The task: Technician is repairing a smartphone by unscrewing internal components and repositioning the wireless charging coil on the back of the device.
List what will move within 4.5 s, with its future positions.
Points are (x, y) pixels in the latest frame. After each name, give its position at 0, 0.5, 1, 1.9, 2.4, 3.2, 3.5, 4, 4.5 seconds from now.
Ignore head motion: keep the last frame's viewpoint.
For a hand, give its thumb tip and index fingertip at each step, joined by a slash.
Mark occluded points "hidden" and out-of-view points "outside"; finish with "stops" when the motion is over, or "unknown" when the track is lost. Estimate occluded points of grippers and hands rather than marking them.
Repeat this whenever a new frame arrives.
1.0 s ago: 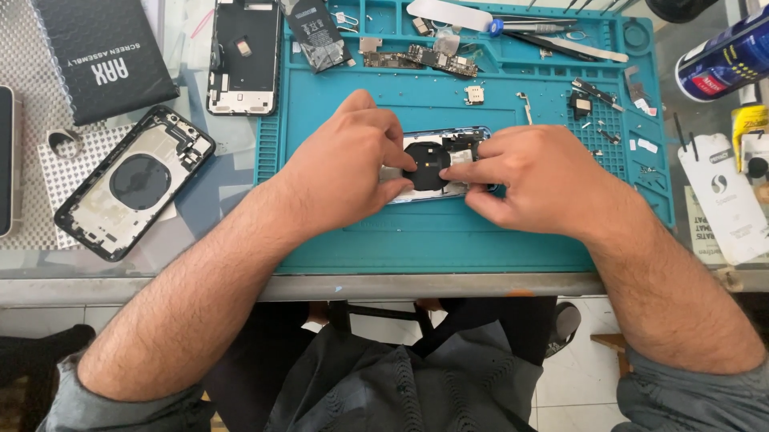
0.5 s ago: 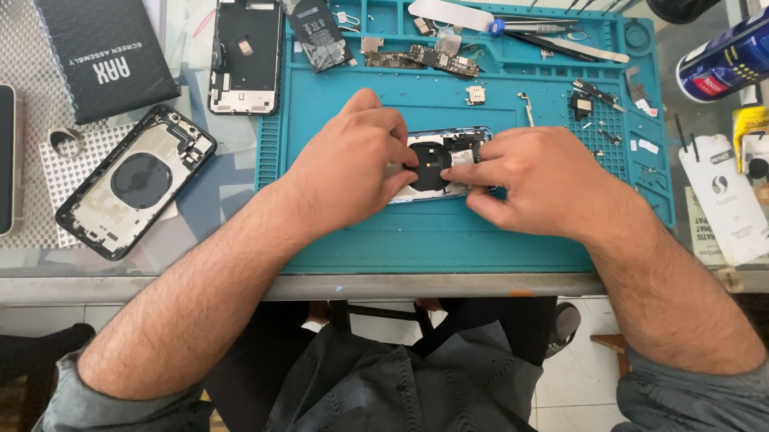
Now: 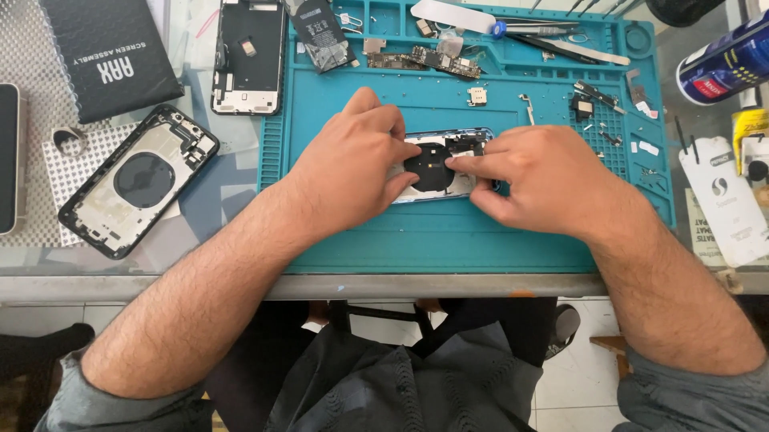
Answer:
left hand: (417, 183)/(413, 153) (416, 179)/(400, 164) (414, 181)/(405, 157) (412, 181)/(427, 141) (412, 182)/(427, 139) (414, 182)/(417, 151) (414, 183)/(414, 157) (416, 183)/(405, 156) (409, 173)/(404, 160)
right hand: (480, 178)/(452, 167) (481, 180)/(452, 167) (485, 177)/(453, 167) (484, 180)/(453, 168) (485, 179)/(453, 167) (463, 194)/(447, 149) (455, 194)/(445, 140) (455, 192)/(441, 144) (461, 186)/(443, 152)

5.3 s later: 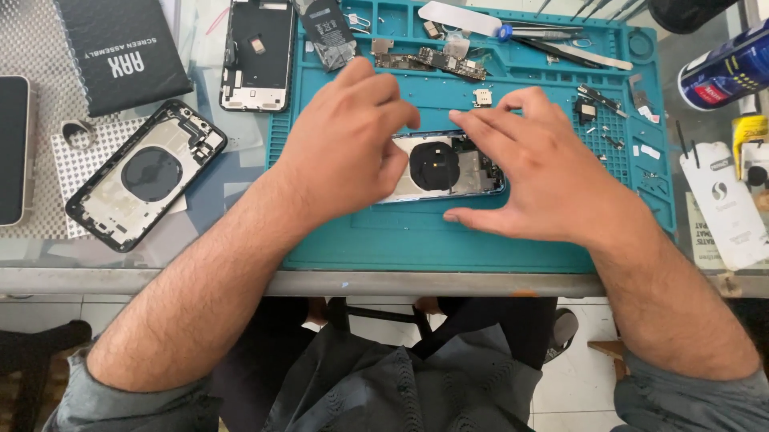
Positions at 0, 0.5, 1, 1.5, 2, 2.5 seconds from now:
blue phone housing with black charging coil: (435, 167) (440, 164) (447, 91) (452, 132) (461, 143) (466, 157)
left hand: (382, 141)/(413, 128) (382, 111)/(405, 92) (449, 124)/(447, 96) (443, 135)/(464, 103) (447, 148)/(473, 113) (451, 162)/(472, 146)
right hand: (450, 220)/(452, 116) (455, 215)/(455, 134) (448, 155)/(477, 82) (474, 128)/(478, 139) (474, 139)/(480, 142) (459, 152)/(461, 132)

